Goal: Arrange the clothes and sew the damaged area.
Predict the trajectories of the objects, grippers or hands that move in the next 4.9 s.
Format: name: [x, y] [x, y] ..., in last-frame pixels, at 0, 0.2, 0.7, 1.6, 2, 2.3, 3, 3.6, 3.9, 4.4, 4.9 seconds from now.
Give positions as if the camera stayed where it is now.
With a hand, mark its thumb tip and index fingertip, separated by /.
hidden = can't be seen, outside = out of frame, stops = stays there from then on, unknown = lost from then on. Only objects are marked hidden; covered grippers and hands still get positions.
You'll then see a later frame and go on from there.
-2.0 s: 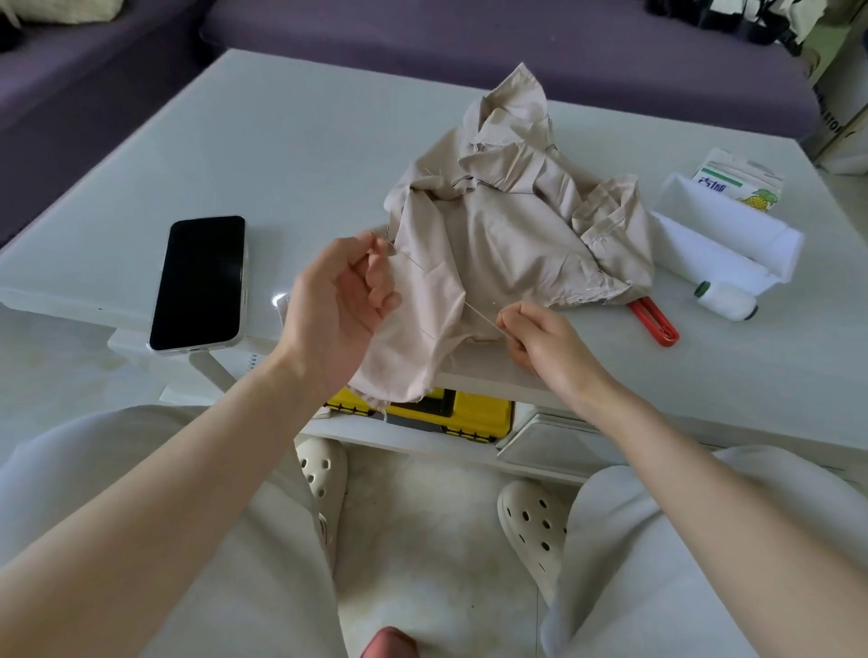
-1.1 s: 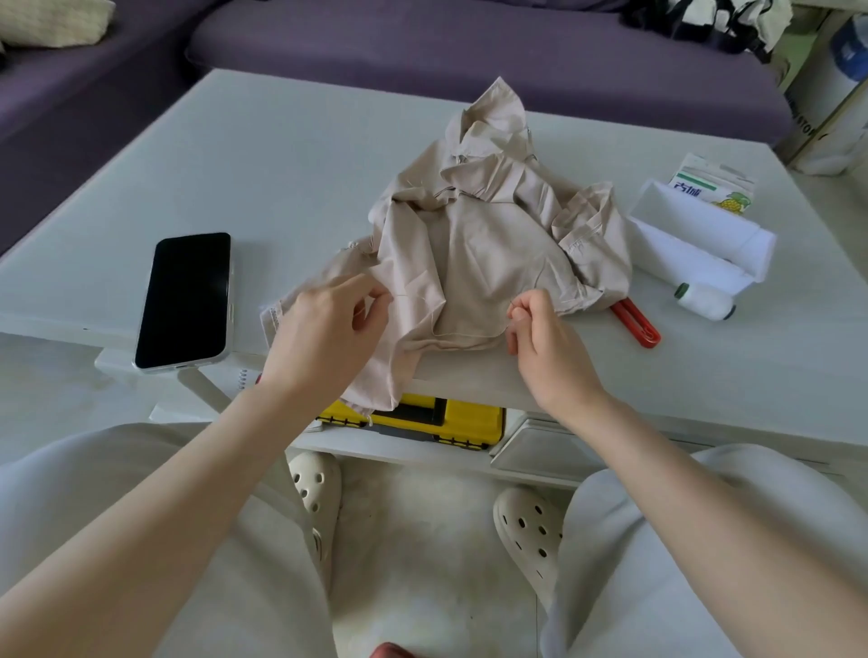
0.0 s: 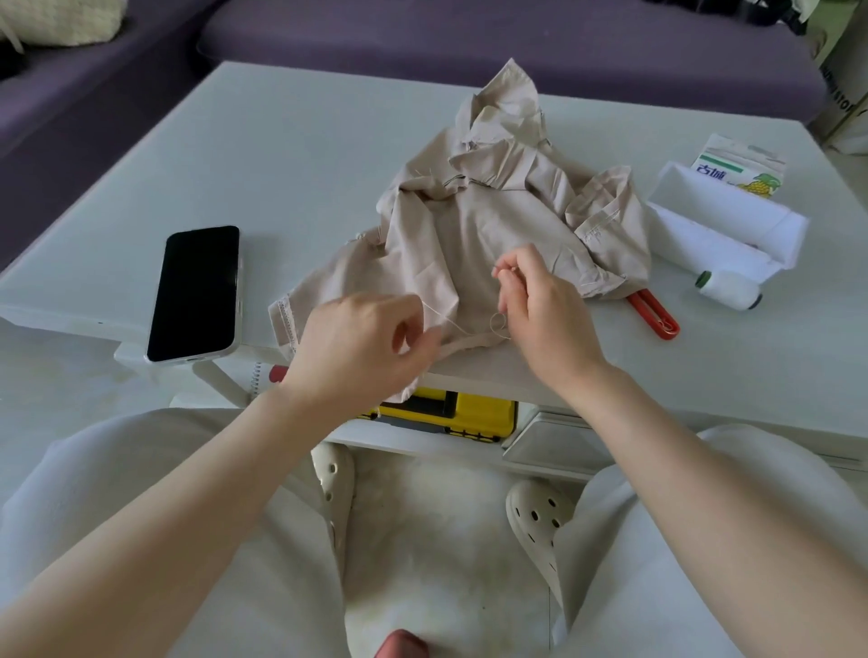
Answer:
sewing needle with white thread: [499, 282] [448, 315] [473, 312] [432, 327] [413, 335] [432, 329] hidden hidden hidden hidden hidden
left hand: [439, 321]/[406, 338] [441, 393]/[417, 370] [360, 346]/[395, 340] [347, 334]/[374, 336] [332, 351]/[364, 356] [337, 317]/[352, 327] [366, 314]/[352, 328] [404, 330]/[402, 320] [405, 344]/[396, 339] [397, 300]/[384, 311] [403, 303]/[395, 291]
right hand: [504, 267]/[497, 276] [460, 304]/[452, 311] [484, 309]/[479, 316] [441, 312]/[433, 331] [401, 368]/[418, 358] [425, 342]/[441, 358] [466, 326]/[496, 338] [460, 336]/[451, 334] [444, 358]/[456, 349] [448, 332]/[469, 345] [456, 318]/[481, 331]

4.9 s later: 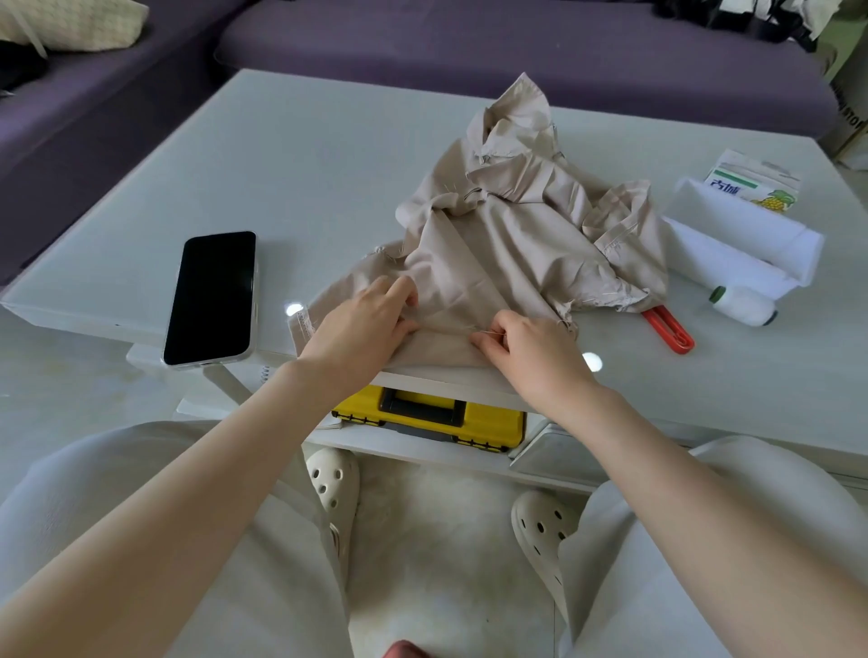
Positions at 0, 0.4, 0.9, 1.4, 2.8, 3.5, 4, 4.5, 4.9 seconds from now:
sewing needle with white thread: hidden hidden hidden hidden hidden [452, 356] [467, 364] [466, 366] [466, 377]
left hand: [417, 312]/[409, 299] [437, 314]/[444, 302] [452, 321]/[446, 322] [441, 320]/[434, 330] [450, 374]/[457, 354] [430, 365]/[423, 364] [427, 388]/[439, 382] [445, 383]/[433, 383] [452, 381]/[443, 385]
right hand: [469, 327]/[494, 341] [474, 323]/[495, 339] [474, 328]/[492, 321] [475, 348]/[484, 337] [508, 304]/[488, 312] [482, 347]/[461, 339] [470, 345]/[471, 349] [479, 352]/[475, 358] [483, 362]/[468, 369]

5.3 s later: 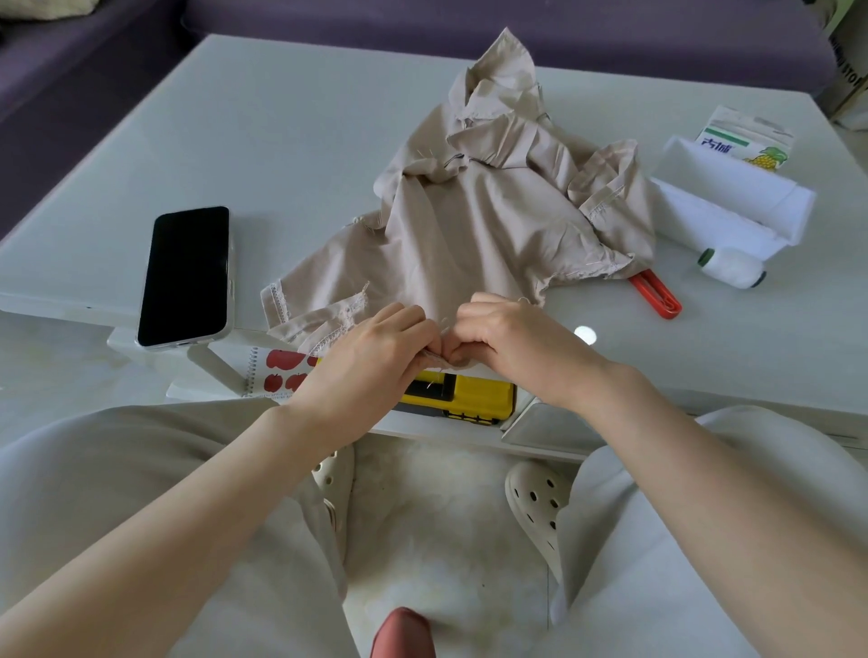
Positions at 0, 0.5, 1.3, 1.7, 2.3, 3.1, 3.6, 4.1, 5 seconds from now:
beige shirt: [475, 212] [475, 213] [474, 213] [473, 213] [470, 219] [466, 230] [470, 226] stops
sewing needle with white thread: [445, 353] [443, 332] [444, 357] [438, 367] [440, 401] [483, 416] [449, 362] [458, 363] [475, 431]
left hand: [430, 348]/[427, 353] [440, 338]/[436, 338] [431, 327]/[437, 330] [433, 323]/[434, 334] [428, 322]/[423, 332] [430, 322]/[425, 332] [444, 323]/[442, 333] [451, 324]/[447, 335] [439, 291]/[437, 303]
right hand: [452, 349]/[449, 362] [449, 316]/[429, 311] [455, 307]/[446, 307] [439, 339]/[439, 338] [437, 412]/[441, 416] [491, 379]/[481, 410] [446, 360]/[444, 347] [464, 354]/[465, 359] [474, 428]/[492, 454]

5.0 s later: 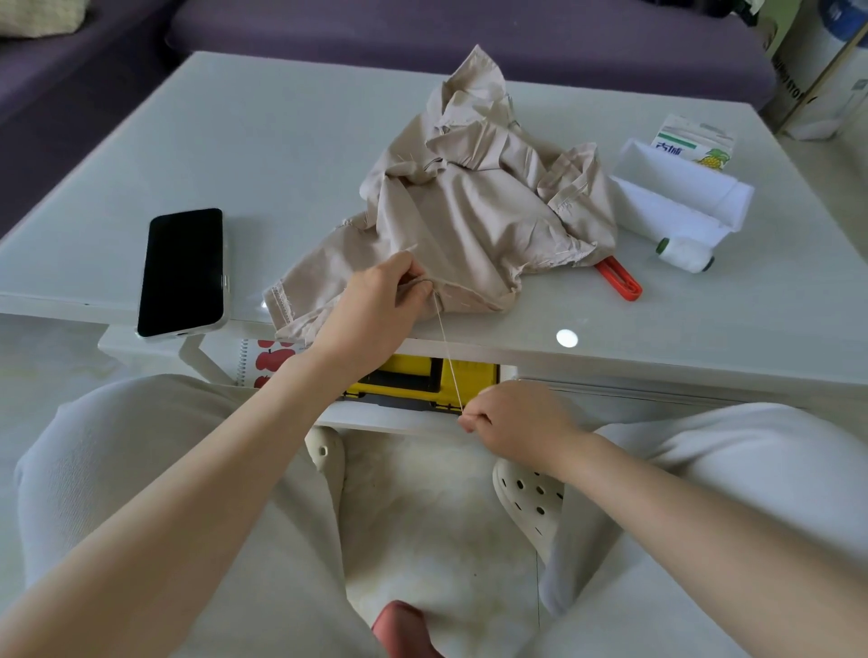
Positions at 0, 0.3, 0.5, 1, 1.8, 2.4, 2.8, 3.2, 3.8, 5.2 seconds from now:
sewing needle with white thread: [461, 411] [471, 422] [480, 429] [467, 357] [444, 323] [442, 322] [444, 310] [437, 300] [440, 298] [464, 266]
left hand: [423, 277]/[421, 288] [417, 272]/[413, 282] [414, 269]/[414, 280] [412, 280]/[411, 293] [414, 294]/[411, 300] [425, 301]/[425, 306] [435, 302]/[441, 307] [423, 281]/[418, 282] [431, 290]/[419, 290] [451, 302]/[455, 310]
right hand: [460, 408]/[477, 433] [471, 418]/[494, 438] [480, 435]/[507, 455] [463, 348]/[456, 349] [457, 329]/[455, 338] [450, 327]/[451, 331] [448, 313]/[445, 323] [439, 319]/[421, 303] [453, 305]/[441, 317] [486, 262]/[467, 256]

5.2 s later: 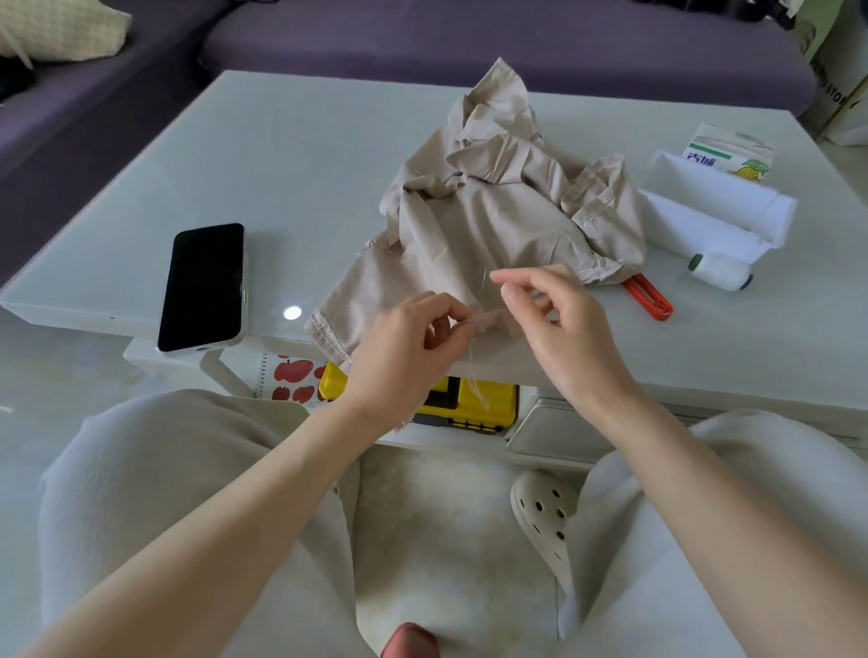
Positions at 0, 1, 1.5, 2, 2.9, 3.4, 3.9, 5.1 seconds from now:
sewing needle with white thread: [483, 285] [504, 283] [514, 299] [481, 285] [528, 291] [464, 305] [488, 290] [471, 309]
left hand: [469, 322]/[473, 331] [477, 320]/[496, 333] [400, 243]/[438, 268] [434, 279]/[451, 313] [439, 269]/[453, 290] [456, 280]/[450, 270] [401, 294]/[407, 297] [416, 301]/[407, 311]
right hand: [506, 281]/[486, 275] [517, 258]/[498, 270] [546, 273]/[527, 291] [512, 246]/[489, 269] [539, 268]/[528, 276] [455, 311]/[467, 324] [484, 292]/[495, 314] [470, 303]/[492, 333]

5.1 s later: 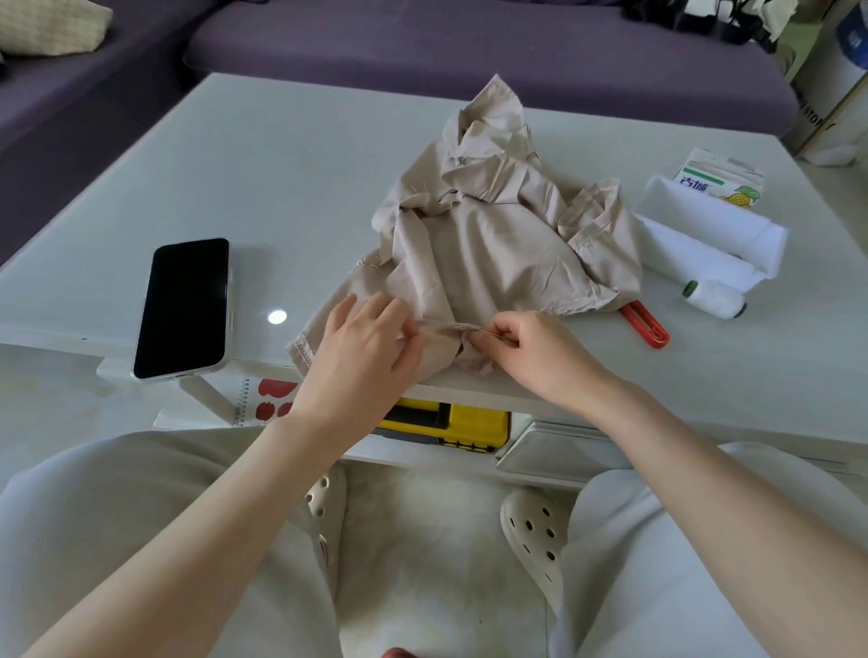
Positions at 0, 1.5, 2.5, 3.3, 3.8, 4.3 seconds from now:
sewing needle with white thread: [468, 335] [460, 347] [452, 371] [456, 374] [429, 414] [450, 365]
left hand: [411, 327]/[403, 338] [423, 371]/[418, 378] [423, 360]/[421, 371] [433, 368]/[438, 379] [436, 372]/[437, 378] [429, 359]/[428, 368]
right hand: [467, 329]/[489, 360] [468, 350]/[462, 353] [464, 359]/[458, 365] [464, 350]/[447, 353] [442, 366]/[447, 363] [469, 332]/[459, 314]

